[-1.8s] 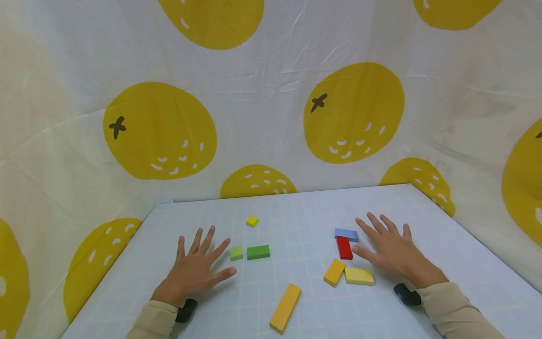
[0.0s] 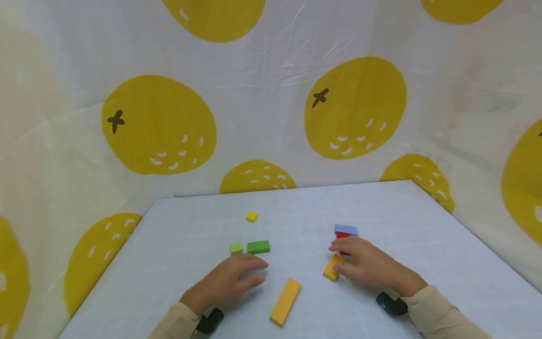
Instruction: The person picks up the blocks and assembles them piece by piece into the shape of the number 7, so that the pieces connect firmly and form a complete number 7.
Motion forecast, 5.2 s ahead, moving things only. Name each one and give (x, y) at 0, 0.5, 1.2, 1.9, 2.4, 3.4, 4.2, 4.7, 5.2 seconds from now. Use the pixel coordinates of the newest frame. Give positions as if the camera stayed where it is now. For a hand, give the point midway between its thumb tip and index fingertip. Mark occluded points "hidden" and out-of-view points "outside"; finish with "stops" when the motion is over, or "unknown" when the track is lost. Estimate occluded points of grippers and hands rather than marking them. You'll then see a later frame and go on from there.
left hand: (266, 278) (276, 291) (284, 299) (291, 301) stops

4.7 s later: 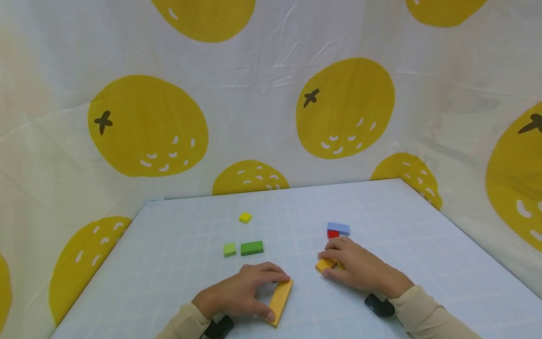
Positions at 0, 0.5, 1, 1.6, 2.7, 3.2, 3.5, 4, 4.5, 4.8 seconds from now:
long orange block: (280, 300) (280, 300) (281, 298) (280, 296) (277, 288) (278, 282) (278, 274) (280, 268) (280, 270) (282, 272)
left hand: (285, 302) (285, 301) (286, 300) (285, 295) (280, 277) (280, 269) (278, 262) (279, 255) (280, 259) (281, 262)

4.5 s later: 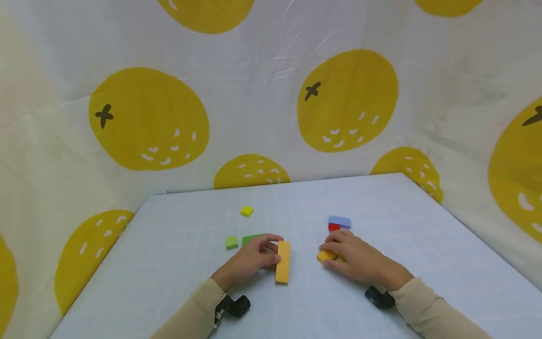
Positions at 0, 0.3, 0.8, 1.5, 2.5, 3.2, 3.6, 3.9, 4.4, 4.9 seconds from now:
long orange block: (283, 262) (285, 264) (288, 272) stops
left hand: (283, 252) (284, 255) (287, 263) (287, 264) (288, 269) (288, 270) (288, 276) (286, 280) stops

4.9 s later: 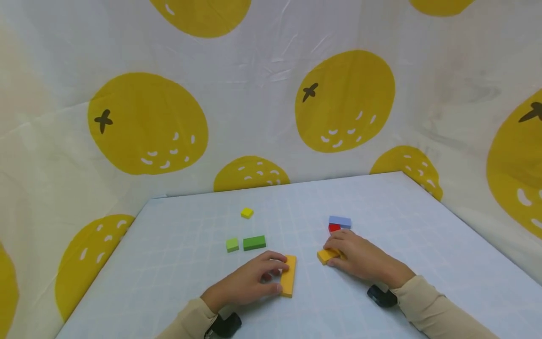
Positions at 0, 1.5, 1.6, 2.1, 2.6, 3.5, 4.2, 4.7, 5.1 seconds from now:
short orange block: (329, 254) (310, 232) (309, 232) (308, 231) (305, 230) (302, 228) (299, 229) stops
right hand: (325, 261) (308, 239) (307, 239) (306, 235) (299, 227) (294, 223) (291, 226) stops

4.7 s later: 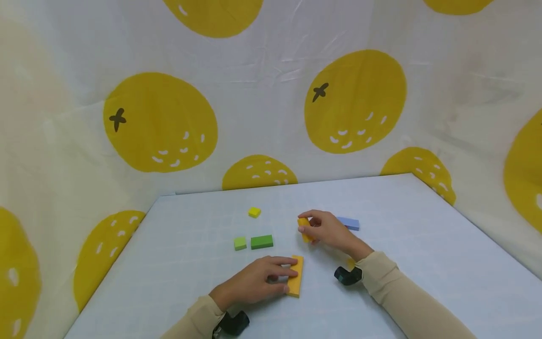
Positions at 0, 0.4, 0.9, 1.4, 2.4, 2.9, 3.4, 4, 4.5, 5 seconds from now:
short orange block: (305, 230) (303, 231) (302, 231) (302, 234) (298, 241) stops
right hand: (297, 226) (295, 226) (296, 227) (296, 228) (295, 236) (295, 236) stops

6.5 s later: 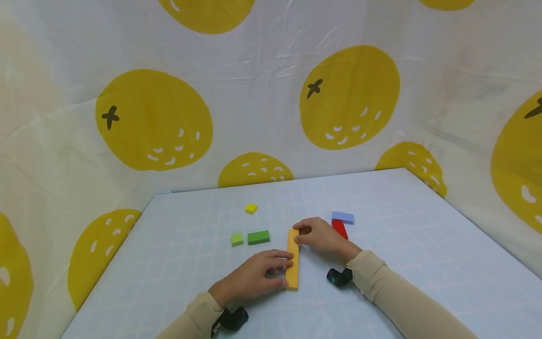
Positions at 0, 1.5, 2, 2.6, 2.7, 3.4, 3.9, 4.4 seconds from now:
right hand: (293, 237) (312, 215) (335, 205) (347, 231) (348, 236) (351, 259) (350, 260) (349, 251)

